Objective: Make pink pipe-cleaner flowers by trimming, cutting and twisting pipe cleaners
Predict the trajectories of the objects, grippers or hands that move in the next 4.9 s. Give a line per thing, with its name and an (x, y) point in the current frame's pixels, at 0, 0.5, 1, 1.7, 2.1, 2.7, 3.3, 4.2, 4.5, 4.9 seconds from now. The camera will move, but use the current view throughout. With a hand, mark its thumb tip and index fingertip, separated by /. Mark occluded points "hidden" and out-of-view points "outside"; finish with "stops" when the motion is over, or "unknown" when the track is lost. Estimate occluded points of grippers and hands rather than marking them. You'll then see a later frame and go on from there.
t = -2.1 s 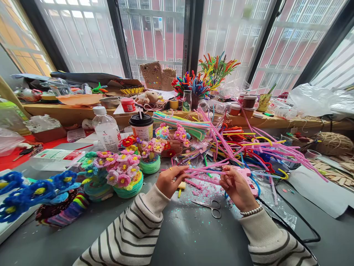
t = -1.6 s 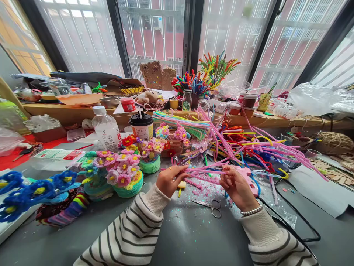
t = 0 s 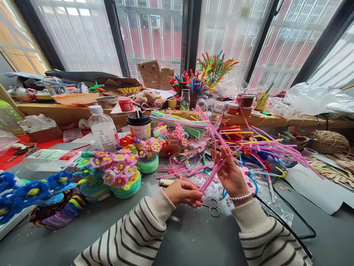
pink pipe cleaner bunch: (212, 175) (203, 177) (196, 176) (196, 177) (198, 174) (198, 175) (207, 177) (199, 166) (198, 169) (199, 170)
left hand: (201, 195)/(202, 197) (198, 189)/(201, 186) (200, 190)/(199, 193) (196, 190)/(202, 191) (198, 190)/(200, 196) (198, 193)/(199, 199) (200, 199)/(200, 207) (199, 189)/(200, 195) stops
right hand: (229, 154)/(228, 150) (205, 146)/(204, 144) (200, 149)/(198, 148) (201, 149)/(199, 148) (204, 145)/(205, 145) (204, 146)/(203, 144) (212, 146)/(211, 146) (211, 141)/(200, 144) (210, 141)/(198, 141) (214, 142)/(202, 140)

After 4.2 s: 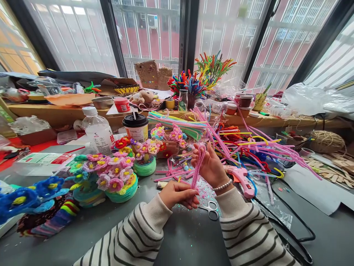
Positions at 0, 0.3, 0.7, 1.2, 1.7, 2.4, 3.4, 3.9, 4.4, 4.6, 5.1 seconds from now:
pink pipe cleaner bunch: (197, 168) (196, 172) (198, 173) (201, 176) (199, 170) (169, 149) (179, 156) (180, 157) (172, 152) (169, 153) (173, 157)
second pink pipe cleaner bunch: hidden hidden hidden hidden hidden (184, 173) (187, 171) (187, 165) (185, 157) (194, 162) (188, 177)
left hand: (197, 193)/(198, 198) (196, 190)/(198, 198) (197, 193)/(200, 197) (200, 201)/(204, 206) (193, 186)/(195, 191) (173, 164)/(168, 173) (170, 177)/(170, 174) (174, 172)/(172, 174) (181, 175)/(171, 176) (185, 177)/(174, 175) (187, 181)/(180, 177)
right hand: (209, 143)/(198, 146) (209, 143)/(196, 143) (212, 145)/(200, 142) (212, 148)/(205, 143) (210, 145)/(205, 140) (190, 184)/(190, 185) (199, 170)/(193, 164) (198, 160)/(196, 158) (198, 155)/(196, 156) (191, 154)/(192, 157) (193, 152)/(191, 155)

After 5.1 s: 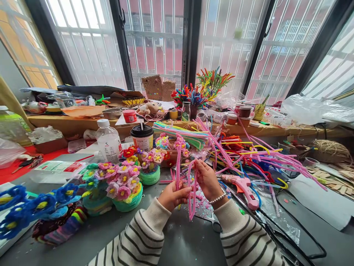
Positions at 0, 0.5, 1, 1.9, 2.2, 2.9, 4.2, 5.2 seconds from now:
pink pipe cleaner bunch: (178, 166) (181, 169) (183, 170) (191, 174) (190, 174) (187, 173) (184, 171) (188, 173)
second pink pipe cleaner bunch: (192, 186) (196, 191) (196, 190) (199, 189) (198, 188) (197, 188) (203, 178) (204, 179)
left hand: (192, 190)/(184, 186) (195, 191)/(184, 191) (196, 195)/(184, 192) (199, 199)/(188, 194) (199, 199)/(188, 195) (200, 199)/(185, 194) (198, 198)/(183, 192) (200, 203)/(185, 194)
right hand: (197, 161)/(195, 164) (198, 161)/(194, 163) (199, 160)/(195, 163) (204, 159)/(202, 164) (203, 160)/(200, 164) (204, 160)/(200, 162) (217, 155)/(212, 161) (211, 155)/(215, 158)

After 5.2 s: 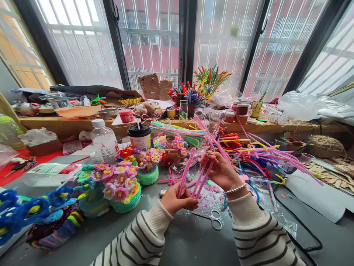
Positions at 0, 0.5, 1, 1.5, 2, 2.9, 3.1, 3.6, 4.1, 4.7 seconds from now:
pink pipe cleaner bunch: (186, 172) (184, 170) (191, 175) (182, 171) (187, 174) (190, 175) (190, 174) (193, 169) (194, 173) (196, 177)
second pink pipe cleaner bunch: (202, 177) (202, 176) (202, 184) (200, 186) (199, 185) (200, 184) (199, 185) (201, 184) (203, 185) (202, 190)
left hand: (198, 202)/(183, 193) (197, 200)/(182, 193) (201, 204)/(189, 195) (193, 189)/(182, 191) (200, 204)/(184, 195) (201, 205)/(188, 197) (201, 204)/(188, 197) (186, 183)/(188, 200) (186, 183)/(189, 196) (189, 186)/(190, 201)
right hand: (209, 153)/(212, 156) (211, 151)/(213, 157) (214, 152)/(217, 166) (215, 151)/(216, 162) (211, 152)/(210, 163) (212, 153)/(209, 161) (211, 152)/(209, 161) (206, 153)/(205, 158) (203, 156)/(203, 158) (203, 155)/(202, 157)

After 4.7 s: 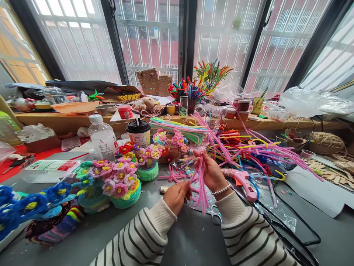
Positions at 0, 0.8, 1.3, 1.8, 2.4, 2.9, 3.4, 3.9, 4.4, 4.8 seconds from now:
pink pipe cleaner bunch: (196, 173) (190, 177) (191, 176) (175, 163) (182, 171) (186, 173) (189, 176) (177, 168) stops
second pink pipe cleaner bunch: (202, 186) (193, 174) (193, 173) (193, 177) (191, 179) (193, 180) (196, 182) (196, 161) (190, 160) (189, 160)
large black scissors: (251, 206) (251, 206) (251, 206) (251, 206) (251, 206) (251, 206) (251, 206) (251, 206) (263, 216) (268, 226)
left hand: (189, 182)/(190, 197) (193, 184)/(189, 194) (193, 183)/(191, 192) (180, 175)/(182, 180) (194, 186)/(190, 186) (197, 190)/(197, 189) (197, 189)/(198, 199) (188, 180)/(188, 188) (188, 179)/(189, 184) (187, 179)/(189, 184)
right hand: (203, 151)/(202, 153) (198, 155)/(199, 161) (198, 154)/(197, 158) (205, 151)/(201, 153) (200, 154)/(200, 160) (202, 153)/(201, 159) (206, 152)/(203, 157) (240, 164)/(232, 165) (289, 249)/(276, 232) (299, 253)/(293, 255)

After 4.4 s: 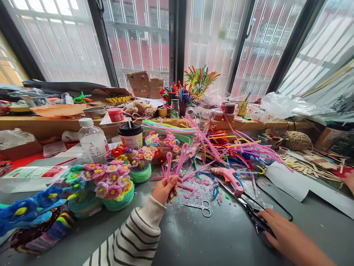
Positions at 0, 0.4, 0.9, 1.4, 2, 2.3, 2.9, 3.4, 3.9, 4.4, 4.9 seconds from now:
pink pipe cleaner bunch: (169, 168) (169, 168) (165, 168) (155, 168) (160, 169) (159, 169) (172, 176) (187, 190) (181, 181) (179, 179) (179, 179)
second pink pipe cleaner bunch: (181, 160) (181, 160) (181, 158) (178, 156) (183, 158) (183, 159) (198, 170) (202, 171) (200, 171) stops
large black scissors: (247, 207) (250, 213) (251, 200) (216, 186) (215, 191) (215, 191) (219, 185) (221, 182) (221, 181) (222, 183) (222, 184)
left hand: (179, 177)/(181, 182) (179, 177)/(181, 183) (179, 178)/(181, 177) (174, 175)/(174, 176) (177, 177)/(177, 179) (177, 177)/(176, 178) (186, 184)/(186, 187) (188, 190)/(193, 197) (184, 186)/(185, 190) stops
right hand: (268, 232)/(257, 219) (273, 233)/(269, 235) (265, 216)/(255, 219) (246, 207)/(216, 212) (246, 213)/(215, 218) (250, 214)/(218, 222) (251, 208)/(221, 211) (242, 208)/(217, 205) (244, 201)/(223, 205) (245, 204)/(226, 208) (244, 204)/(224, 208)

